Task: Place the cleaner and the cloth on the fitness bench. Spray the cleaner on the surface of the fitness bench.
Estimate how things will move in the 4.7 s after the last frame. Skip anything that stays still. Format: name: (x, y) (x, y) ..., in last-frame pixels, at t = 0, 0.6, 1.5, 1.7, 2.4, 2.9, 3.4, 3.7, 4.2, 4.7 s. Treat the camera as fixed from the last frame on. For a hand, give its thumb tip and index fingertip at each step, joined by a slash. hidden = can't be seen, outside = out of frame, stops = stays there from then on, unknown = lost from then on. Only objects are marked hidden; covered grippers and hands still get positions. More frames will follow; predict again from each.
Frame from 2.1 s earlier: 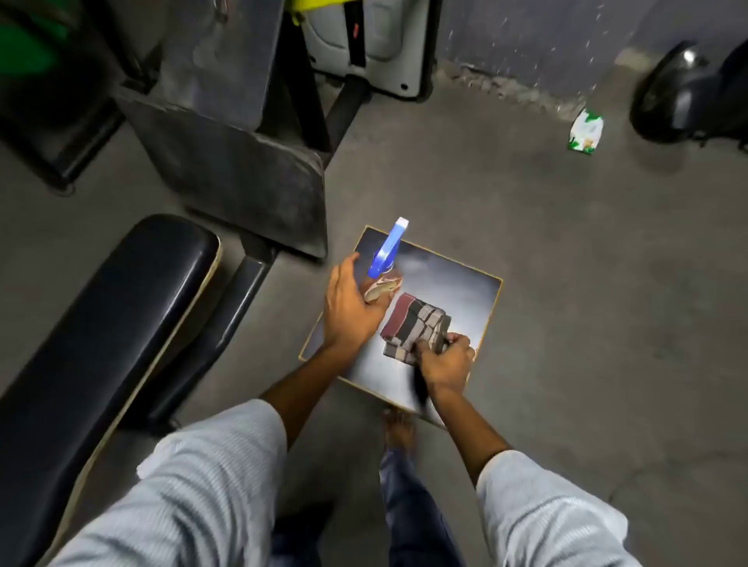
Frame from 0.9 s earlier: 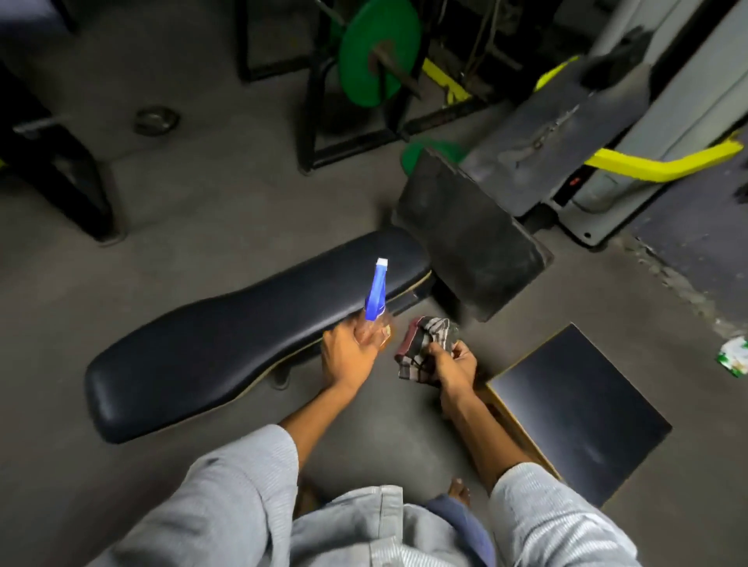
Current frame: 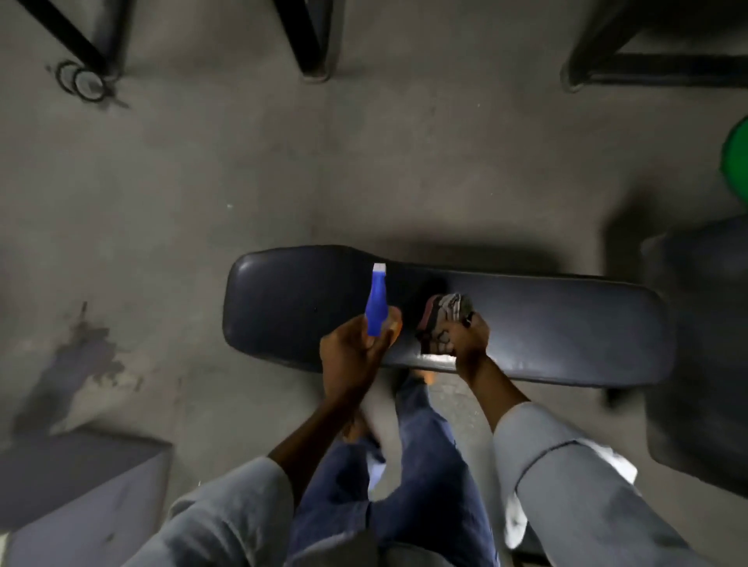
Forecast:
spray bottle with blue nozzle and orange liquid: (379, 323) (374, 305) (312, 345) (302, 349) (302, 351) (306, 331) (345, 358) (358, 345) (379, 390) (371, 407)
left hand: (391, 323)/(373, 348) (381, 317)/(375, 324) (287, 348)/(256, 329) (304, 343)/(273, 324) (313, 351)/(291, 328) (317, 354)/(294, 324) (319, 352)/(297, 323) (326, 350)/(310, 319) (336, 349)/(320, 316) (321, 356)/(283, 334)
right hand: (447, 325)/(449, 316) (377, 321)/(388, 281) (275, 318)/(283, 319) (253, 318)/(273, 322) (254, 328)/(272, 330) (274, 291)/(281, 302) (310, 314)/(327, 327) (335, 292)/(342, 309) (350, 335)/(364, 354) (327, 362)/(341, 369)

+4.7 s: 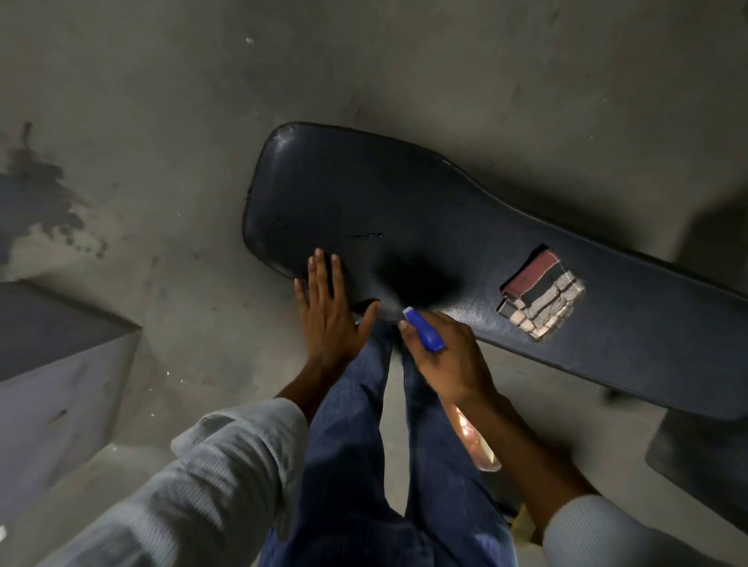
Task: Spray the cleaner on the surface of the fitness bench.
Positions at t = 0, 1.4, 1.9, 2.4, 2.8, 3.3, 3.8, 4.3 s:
spray bottle with blue nozzle and orange liquid: (453, 397) (510, 411) (532, 392) (525, 427) (544, 399) (671, 358) (707, 338) (670, 326)
left hand: (376, 301)/(331, 259) (421, 309)/(397, 255) (454, 309)/(452, 251) (457, 309)/(456, 251) (475, 308)/(475, 249) (600, 355)/(625, 301) (619, 365)/(652, 311) (610, 338)/(622, 310)
right hand: (403, 321)/(413, 332) (489, 329)/(491, 350) (554, 308)/(545, 328) (538, 343)/(526, 364) (579, 328)/(563, 339) outside outside (665, 358)/(699, 366)

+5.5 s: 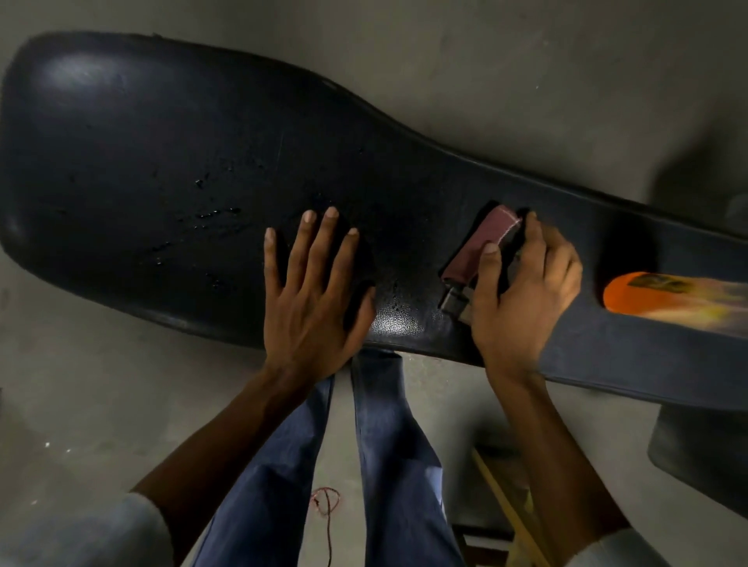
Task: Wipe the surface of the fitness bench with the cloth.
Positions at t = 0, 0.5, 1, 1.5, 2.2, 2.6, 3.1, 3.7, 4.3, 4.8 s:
folded checkered cloth with maroon edge: (489, 264) (402, 262) (147, 181) (85, 136) (122, 81) (161, 122) (251, 145) (315, 157) (388, 190) (398, 283)
left hand: (366, 280)/(341, 227) (332, 270)/(309, 219) (92, 236)/(44, 200) (80, 234)/(32, 190) (72, 224)/(24, 181) (101, 212)/(54, 168) (167, 201)/(123, 151) (237, 217)/(196, 162) (312, 240)/(288, 177) (321, 239)/(298, 183)
right hand: (500, 247)/(538, 219) (396, 253)/(390, 212) (109, 147)/(83, 76) (23, 153)/outside (69, 77)/(61, 9) (114, 127)/(100, 60) (209, 145)/(206, 83) (277, 154)/(282, 95) (358, 186)/(373, 131) (357, 292)/(384, 244)

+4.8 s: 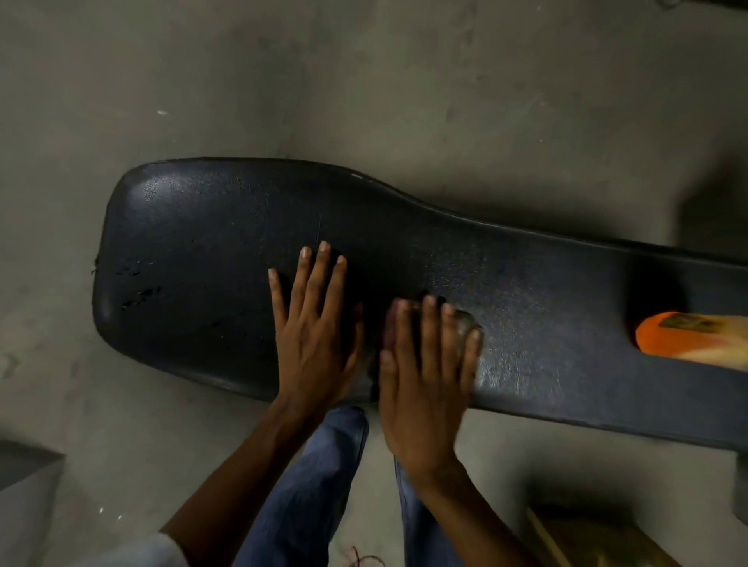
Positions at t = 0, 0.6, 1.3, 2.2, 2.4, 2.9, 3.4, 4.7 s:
folded checkered cloth with maroon edge: (429, 339) (353, 320) (218, 360) (185, 305) (116, 265) (138, 252) (252, 197) (405, 310)
left hand: (357, 304)/(334, 258) (292, 311)/(274, 273) (247, 376)/(213, 337) (220, 315)/(191, 273) (135, 264)/(95, 233) (166, 263)/(131, 217) (275, 229)/(272, 179) (323, 280)/(307, 231)
right hand: (392, 350)/(413, 304) (305, 351)/(321, 284) (283, 289)/(277, 248) (269, 294)/(268, 251) (270, 292)/(269, 250) (274, 293)/(271, 252) (310, 266)/(313, 226) (379, 332)/(398, 272)

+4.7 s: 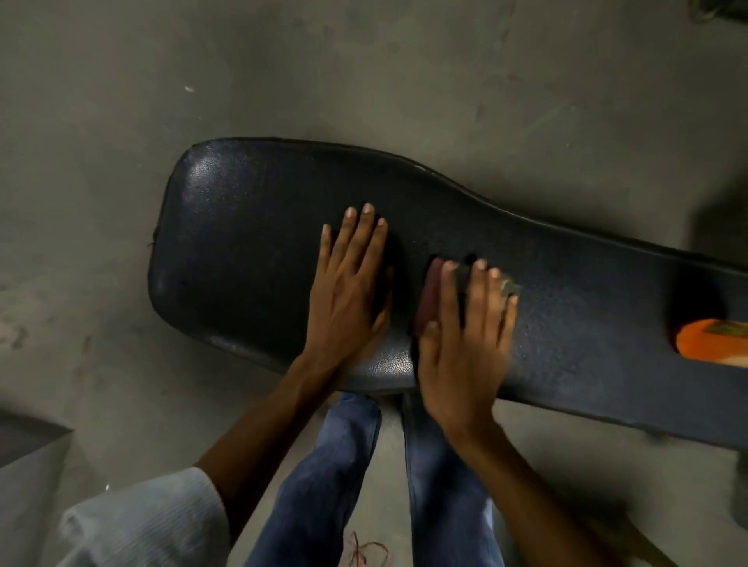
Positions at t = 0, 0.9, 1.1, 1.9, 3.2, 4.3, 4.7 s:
folded checkered cloth with maroon edge: (464, 302) (412, 237) (349, 288) (254, 205) (220, 255) (356, 250) (406, 254)
left hand: (388, 267)/(374, 218) (263, 285)/(228, 243) (253, 284)/(220, 245) (210, 294)/(171, 263) (261, 258)/(226, 213) (402, 275)/(388, 224) (454, 286)/(447, 234)
right hand: (435, 322)/(460, 265) (387, 244)/(403, 196) (313, 314)/(310, 256) (223, 224)/(193, 173) (328, 225)/(322, 186) (464, 280)/(481, 238) (510, 308)/(522, 268)

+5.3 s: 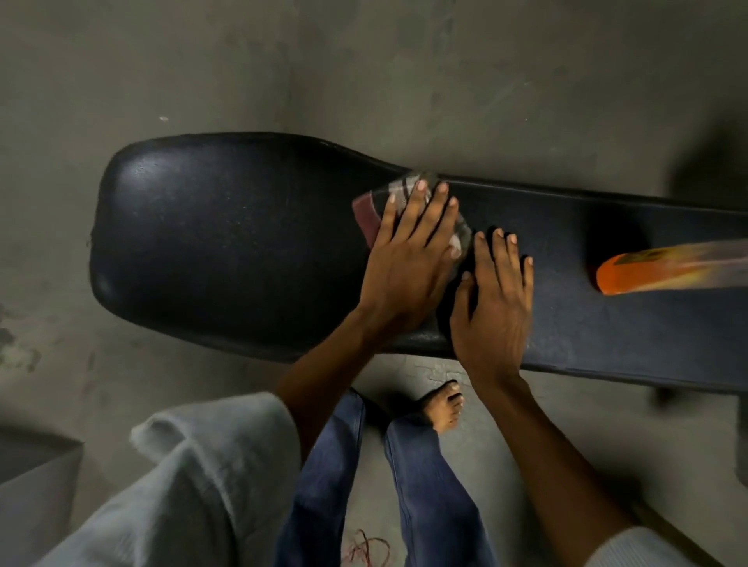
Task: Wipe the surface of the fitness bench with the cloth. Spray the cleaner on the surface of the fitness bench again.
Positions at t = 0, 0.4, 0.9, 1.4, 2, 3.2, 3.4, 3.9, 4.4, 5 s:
spray bottle with blue nozzle and orange liquid: (695, 267) (695, 267) (695, 267) (658, 249) (522, 379) (528, 426) (544, 425) (591, 397) (603, 427) (635, 422)
folded checkered cloth with maroon edge: (409, 222) (409, 251) (405, 259) stops
left hand: (451, 246)/(444, 200) (453, 282)/(450, 236) (615, 295)/(631, 219) (668, 357)/(641, 350) (507, 324)/(507, 269) (544, 336)/(560, 292) (555, 336)/(574, 296) (613, 336)/(628, 295) (649, 341)/(659, 302) (704, 339)/(704, 301)
right hand: (475, 272)/(489, 233) (488, 281)/(498, 246) (606, 338)/(606, 320) (710, 306)/outside (581, 324)/(582, 332) (610, 367)/(600, 363) (646, 362)/(650, 362) outside/(732, 360) outside outside

